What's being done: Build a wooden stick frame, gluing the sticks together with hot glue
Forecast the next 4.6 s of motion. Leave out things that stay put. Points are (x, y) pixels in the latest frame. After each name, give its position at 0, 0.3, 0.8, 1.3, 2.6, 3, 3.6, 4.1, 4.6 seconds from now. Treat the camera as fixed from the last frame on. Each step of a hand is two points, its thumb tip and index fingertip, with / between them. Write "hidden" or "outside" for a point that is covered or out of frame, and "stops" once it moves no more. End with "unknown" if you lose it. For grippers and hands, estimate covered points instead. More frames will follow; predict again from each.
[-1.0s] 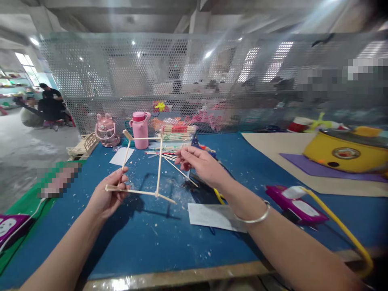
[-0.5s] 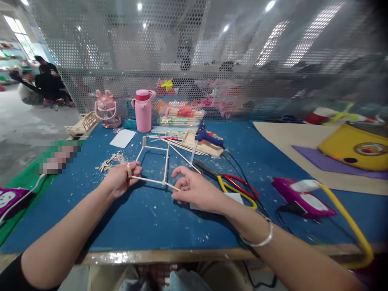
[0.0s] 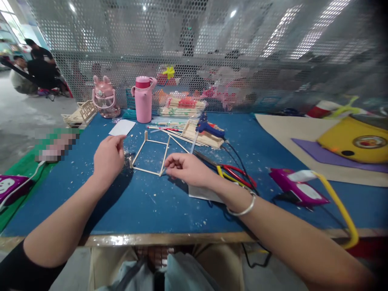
left hand: (126, 144)/(129, 140) (149, 171)/(153, 170) (153, 169)/(153, 172) (156, 169)/(155, 172) (152, 159)/(155, 161) (155, 169)/(155, 175) stops
right hand: (167, 172)/(165, 169) (167, 172)/(161, 163) (173, 167)/(166, 165) (168, 167)/(166, 170) (185, 147)/(181, 144) (175, 162)/(169, 160) (167, 171)/(167, 174) stops

